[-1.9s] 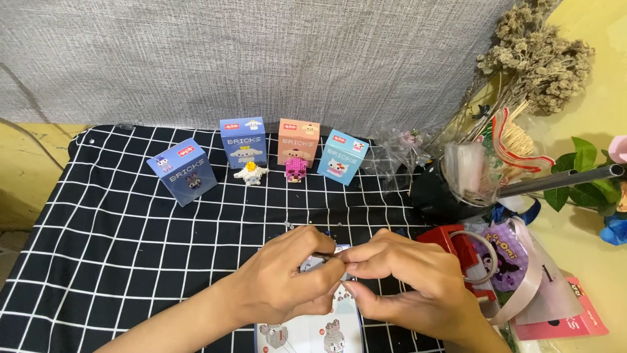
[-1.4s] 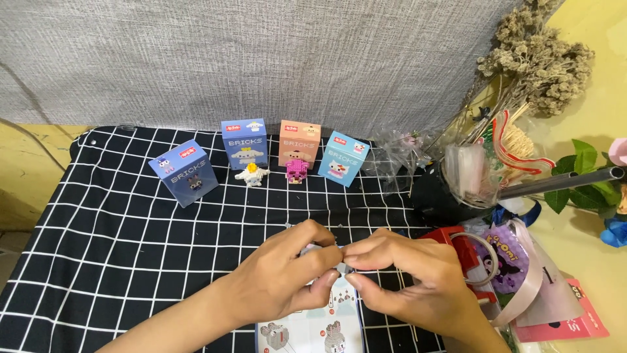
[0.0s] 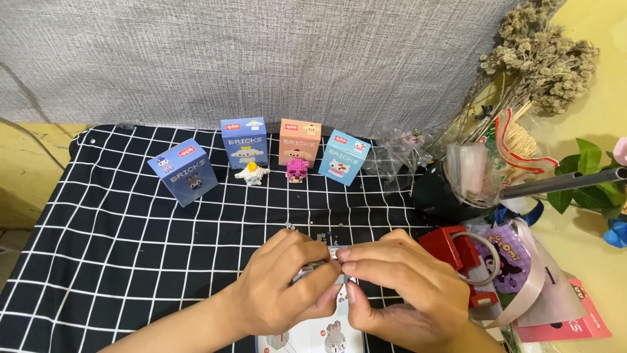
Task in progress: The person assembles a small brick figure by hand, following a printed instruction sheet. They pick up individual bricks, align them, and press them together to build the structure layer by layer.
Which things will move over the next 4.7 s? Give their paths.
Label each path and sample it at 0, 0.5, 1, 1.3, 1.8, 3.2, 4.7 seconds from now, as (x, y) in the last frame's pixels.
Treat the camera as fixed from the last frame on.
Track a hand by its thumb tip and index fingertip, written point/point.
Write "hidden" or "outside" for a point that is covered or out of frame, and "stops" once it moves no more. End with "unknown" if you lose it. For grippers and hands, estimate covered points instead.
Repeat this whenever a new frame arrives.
left hand: (338, 286)/(333, 267) (336, 277)/(332, 266) (338, 282)/(334, 266) (338, 280)/(333, 266) (336, 279)/(331, 262) (331, 273)/(334, 257) (330, 276)/(334, 259)

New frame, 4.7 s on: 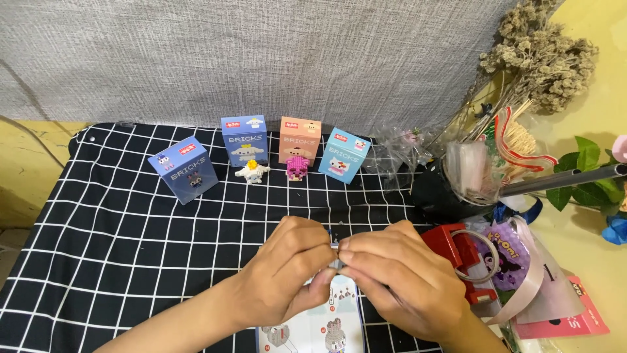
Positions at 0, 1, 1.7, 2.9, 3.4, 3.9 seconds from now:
gray brick bunny head: (330, 263) (322, 265) (325, 249) (320, 257) (315, 234) (303, 280)
left hand: (331, 274)/(335, 256) (327, 271)/(336, 253) (328, 254)/(332, 238) (327, 263)/(331, 246) (326, 238)/(328, 226) (306, 288)/(310, 281)
right hand: (343, 265)/(344, 257) (343, 276)/(344, 254) (334, 252)/(342, 243) (343, 260)/(344, 249) (340, 240)/(341, 231) (319, 286)/(314, 271)

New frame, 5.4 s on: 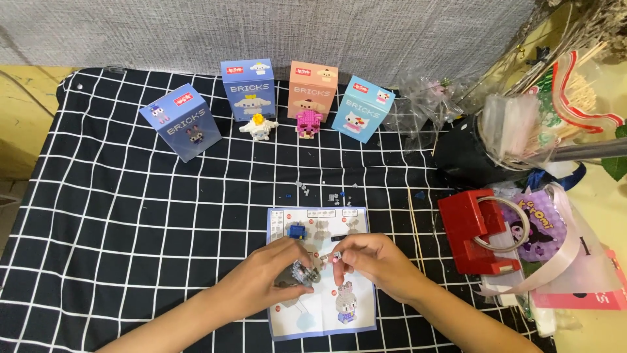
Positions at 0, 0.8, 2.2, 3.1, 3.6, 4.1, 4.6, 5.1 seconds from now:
gray brick bunny head: (304, 274) (295, 265) (294, 279) (299, 293) (306, 296) (310, 299) (314, 300) (322, 294)
small gray and pink brick ear piece: (336, 257) (324, 256) (328, 277) (325, 289) (327, 293) (332, 295) (333, 294) (331, 290)
left hand: (310, 293)/(307, 271) (287, 283)/(294, 268) (296, 295)/(306, 270) (304, 306)/(309, 284) (299, 306)/(313, 286) (312, 323)/(318, 278) (310, 311)/(322, 282) (311, 308)/(324, 290)
right hand: (340, 255)/(332, 264) (330, 260)/(321, 254) (332, 283)/(326, 275) (329, 295)/(331, 286) (339, 306)/(341, 301) (346, 315)/(346, 306) (337, 302)/(348, 294) (339, 303)/(345, 292)

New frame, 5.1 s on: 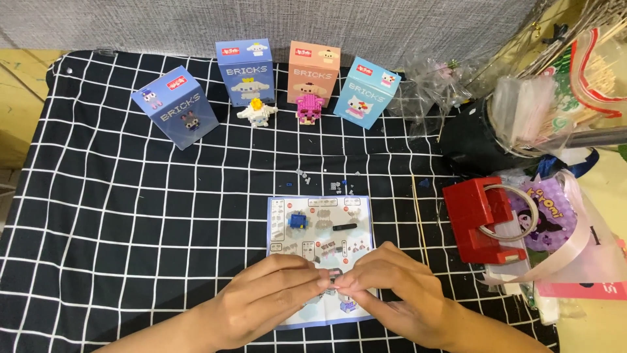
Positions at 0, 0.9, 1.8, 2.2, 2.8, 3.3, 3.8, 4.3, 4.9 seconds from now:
gray brick bunny head: (324, 285) (322, 290) (300, 289) (299, 291) (295, 286) (296, 284) (285, 239) (295, 246) (297, 243)
small gray and pink brick ear piece: (334, 281) (334, 297) (326, 294) (325, 293) (324, 291) (324, 290) (319, 272) (315, 256) (319, 286)
left hand: (313, 300)/(326, 282) (309, 321)/(329, 313) (321, 298)/(329, 257) (319, 301)/(324, 246) (315, 295)/(313, 245) (319, 292)/(316, 247) (294, 248)/(294, 224) (302, 263)/(301, 240) (315, 295)/(318, 282)
right hand: (342, 294)/(348, 284) (340, 303)/(340, 299) (339, 298)/(334, 292) (334, 302)/(330, 293) (329, 294)/(324, 289) (333, 302)/(325, 286) (434, 275)/(422, 257) (339, 257)/(332, 252) (330, 292)/(322, 272)

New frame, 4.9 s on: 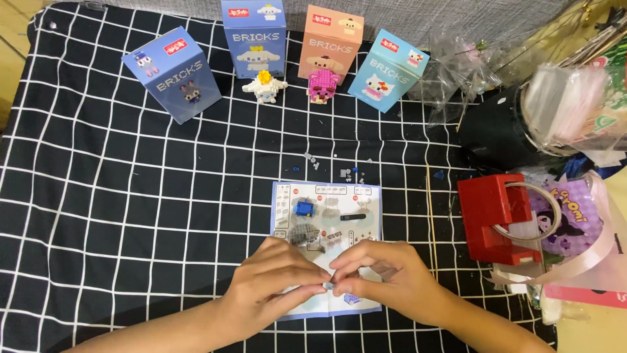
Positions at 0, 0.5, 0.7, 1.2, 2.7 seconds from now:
small gray and pink brick ear piece: (328, 285) (328, 281) (328, 278) (330, 282) (338, 298)
left hand: (324, 294)/(327, 281) (326, 290)/(325, 278) (327, 289)/(327, 277) (326, 290)/(327, 279) (332, 293)/(340, 306)
right hand: (339, 290)/(331, 269) (337, 293)/(330, 277) (335, 292)/(331, 273) (334, 291)/(333, 278) (338, 308)/(341, 301)

